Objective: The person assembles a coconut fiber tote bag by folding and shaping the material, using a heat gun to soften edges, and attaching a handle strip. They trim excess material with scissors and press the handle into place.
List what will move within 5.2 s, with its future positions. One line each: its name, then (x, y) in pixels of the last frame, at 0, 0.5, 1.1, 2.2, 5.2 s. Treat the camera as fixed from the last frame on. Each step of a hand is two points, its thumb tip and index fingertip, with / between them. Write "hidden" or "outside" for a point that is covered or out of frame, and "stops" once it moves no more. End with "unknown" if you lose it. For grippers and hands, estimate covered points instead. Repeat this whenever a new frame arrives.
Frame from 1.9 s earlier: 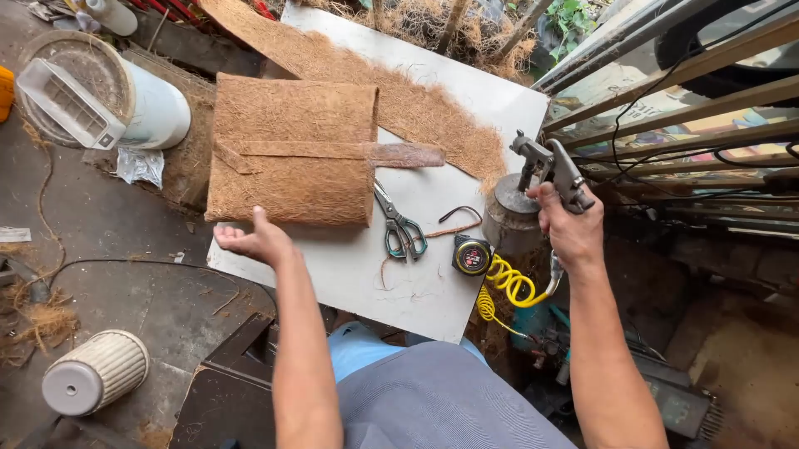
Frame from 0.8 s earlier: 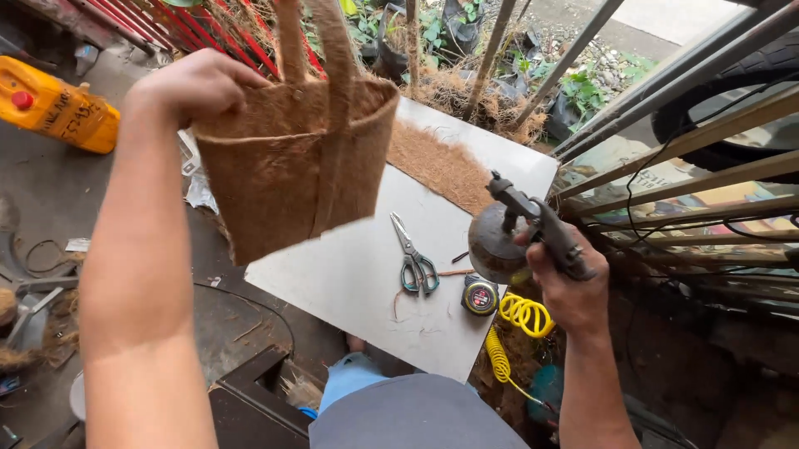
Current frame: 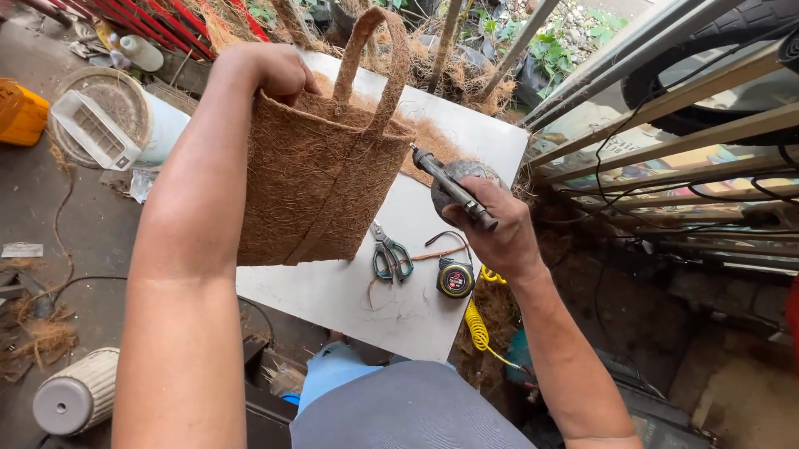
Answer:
coconut fiber tote bag: (322, 181) (327, 178) (331, 179) (328, 186) (339, 206)
metal spray gun with yellow hose: (457, 190) (465, 169) (479, 130) (449, 200) (666, 10)
left hand: (278, 89)/(319, 98) (282, 93)/(319, 100) (289, 94)/(323, 102) (283, 99)/(292, 106) (276, 237)/(276, 220)
right hand: (445, 209)/(455, 189) (453, 183)/(463, 164) (468, 131)/(485, 129) (437, 215)/(438, 204) (737, 300)/(741, 244)

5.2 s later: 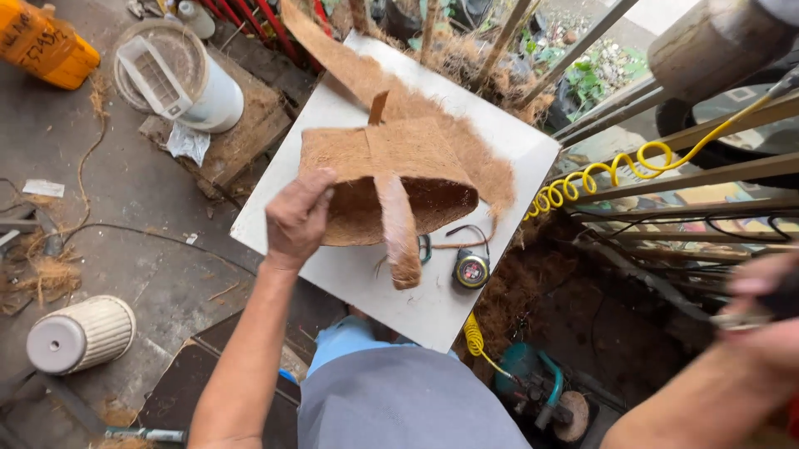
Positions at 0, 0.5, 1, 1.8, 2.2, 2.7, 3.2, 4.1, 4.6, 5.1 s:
coconut fiber tote bag: (385, 178) (352, 204) (356, 208) (363, 208) (363, 208) (363, 208) (363, 208) (356, 220) stops
black hair dryer: hidden (408, 281) (401, 286) (399, 292) (399, 294) (401, 301) (398, 315) (412, 323) (438, 320) (441, 318)
left hand: (328, 193)/(332, 176) (320, 271)/(325, 263) (330, 287)/(333, 273) (350, 282)/(379, 279) (348, 284)/(375, 281) (341, 289)/(365, 285) (349, 289)/(375, 288) (345, 291)/(382, 288) (330, 270)/(373, 253) (317, 254)/(366, 252)
right hand: (750, 321)/(759, 269) (430, 340)/(421, 318) (421, 335)/(414, 322) (426, 330)/(417, 315) (427, 332)/(417, 316) (428, 337)/(418, 323) (432, 352)/(421, 338) (451, 365)/(436, 346) (478, 385)/(461, 349) (480, 388)/(466, 349)

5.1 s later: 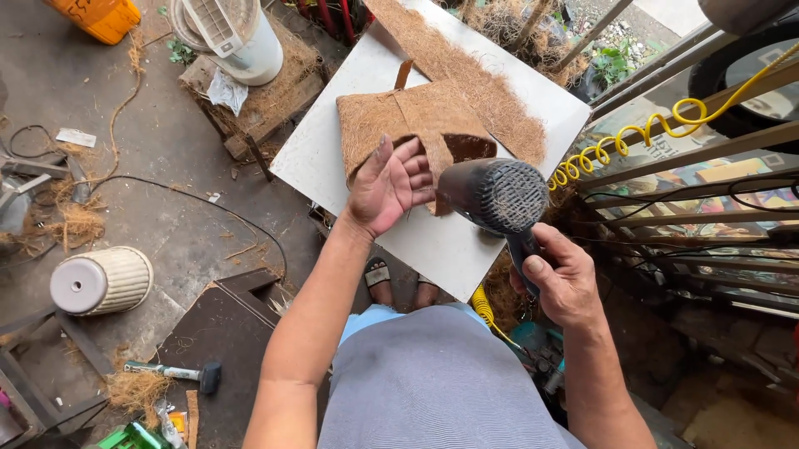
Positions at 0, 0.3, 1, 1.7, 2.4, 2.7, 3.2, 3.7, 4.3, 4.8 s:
coconut fiber tote bag: (412, 128) (448, 121) (411, 146) (387, 157) (393, 140) (391, 137) (395, 161) (389, 161) (414, 144) (404, 138)
black hair dryer: (496, 200) (544, 197) (536, 158) (468, 143) (467, 163) (468, 163) (446, 68) (479, 113) (488, 24) (510, 137)
left hand: (383, 136)/(424, 146) (353, 89)/(423, 83) (300, 63)/(360, 33) (287, 78)/(335, 39) (279, 65)/(328, 29) (283, 70)/(329, 33) (291, 81)/(334, 45) (290, 83)/(335, 45) (296, 88)/(349, 57) (292, 72)/(350, 47)
right hand: (530, 259)/(516, 231) (569, 273)/(551, 238) (553, 248)/(530, 217) (498, 224)/(499, 188) (501, 230)/(484, 198) (501, 231)/(487, 201) (498, 169)/(479, 123) (529, 203)/(508, 161) (539, 133)/(509, 107) (554, 208)/(529, 189)

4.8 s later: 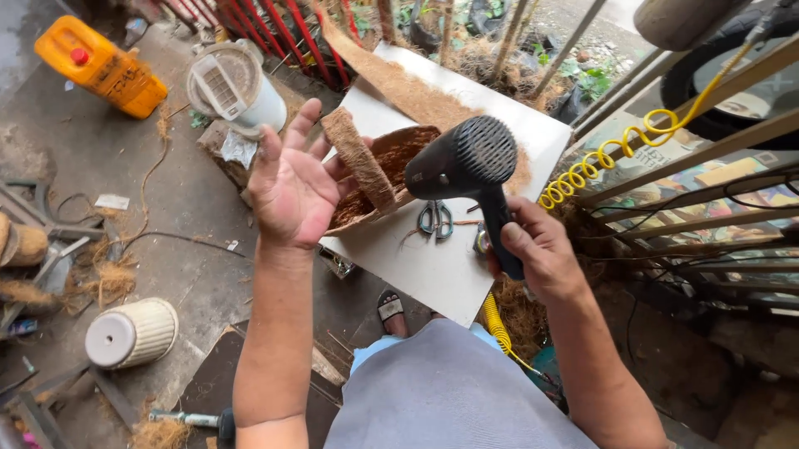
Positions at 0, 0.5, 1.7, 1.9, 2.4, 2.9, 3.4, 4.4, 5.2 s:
coconut fiber tote bag: (378, 175) (442, 170) (678, 100) (670, 104) (512, 111) (308, 216) (254, 253) (163, 244) (174, 269)
black hair dryer: (464, 165) (756, 99) outside outside hidden hidden hidden hidden hidden
left hand: (260, 132)/(313, 105) (313, 128)/(358, 93) (590, 35)/(604, 11) (581, 34)/(606, 8) (427, 48)/(474, 16) (310, 259)/(304, 212) (207, 334)/(227, 291) (156, 237)/(155, 232) (159, 241)/(158, 235)
right hand: (507, 224)/(487, 209) (710, 151)/(699, 131) outside outside (716, 68)/(706, 76) (393, 247)/(389, 240) (270, 279)/(248, 272) (186, 238)/(180, 218) (182, 239)/(196, 240)

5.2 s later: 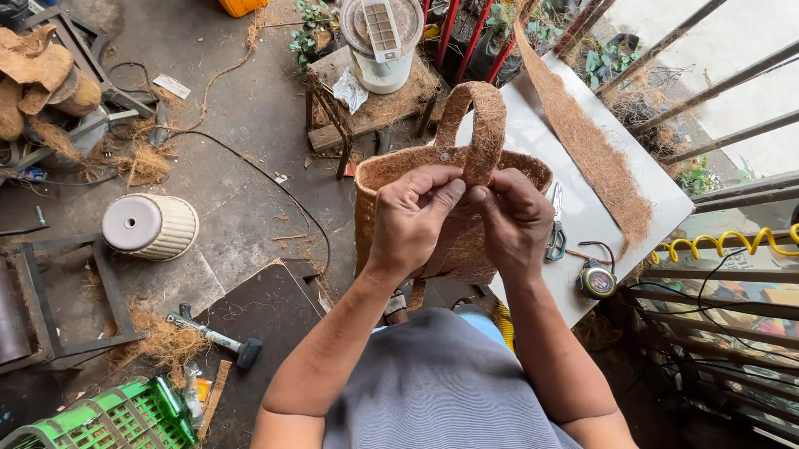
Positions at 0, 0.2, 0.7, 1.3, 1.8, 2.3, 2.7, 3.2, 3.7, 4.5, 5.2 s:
coconut fiber tote bag: (452, 212) (443, 213) (416, 201) (416, 187) (166, 165) outside outside outside (69, 334) (246, 272) (275, 193)
left hand: (464, 180)/(465, 174) (451, 180)/(450, 173) (467, 210)/(454, 192) (457, 176)/(456, 176) (128, 185)/(128, 214) outside outside outside (21, 356)/(39, 356) (229, 214)/(264, 201) (254, 155)/(281, 146)
right hand: (473, 185)/(477, 191) (458, 190)/(461, 192) (481, 179)/(487, 174) (522, 163)/(525, 149) (327, 120)/(320, 100) (117, 128)/(103, 117) outside outside (40, 288)/(11, 347) (184, 315)/(195, 317) (249, 250)/(268, 247)

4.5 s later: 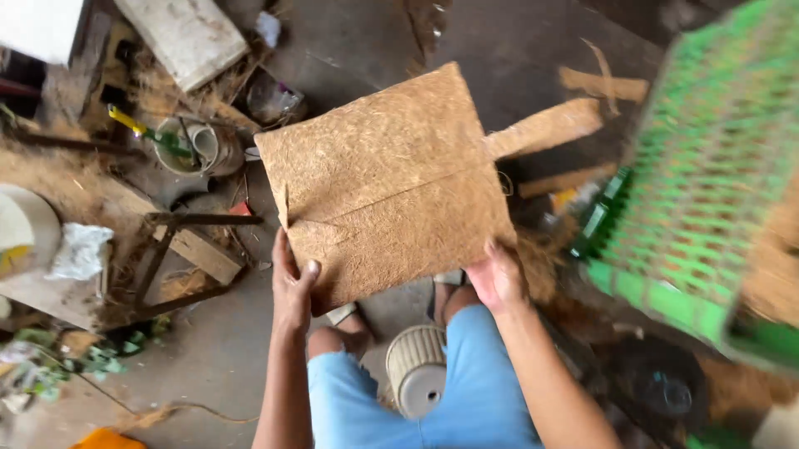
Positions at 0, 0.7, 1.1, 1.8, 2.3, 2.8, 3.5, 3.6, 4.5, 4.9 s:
coconut fiber tote bag: (385, 187) (279, 234) (302, 305) (334, 342) (356, 339) (365, 335) (356, 352) (357, 353) stops
left hand: (310, 254)/(274, 226) (245, 289)/(214, 264) (278, 372)/(252, 342) (311, 384)/(284, 357) (327, 389)/(305, 356) (330, 392)/(308, 359) (421, 352)/(421, 339) (429, 347)/(428, 333) (439, 339)/(435, 332) (433, 337)/(429, 337)
right hand: (486, 233)/(481, 220) (373, 223)/(358, 207) (412, 317)/(398, 307) (425, 352)/(423, 338) (434, 351)/(437, 337) (443, 337)/(444, 335) (435, 339)/(434, 334) (437, 343)/(438, 340) (449, 346)/(448, 331) (443, 340)/(449, 337)

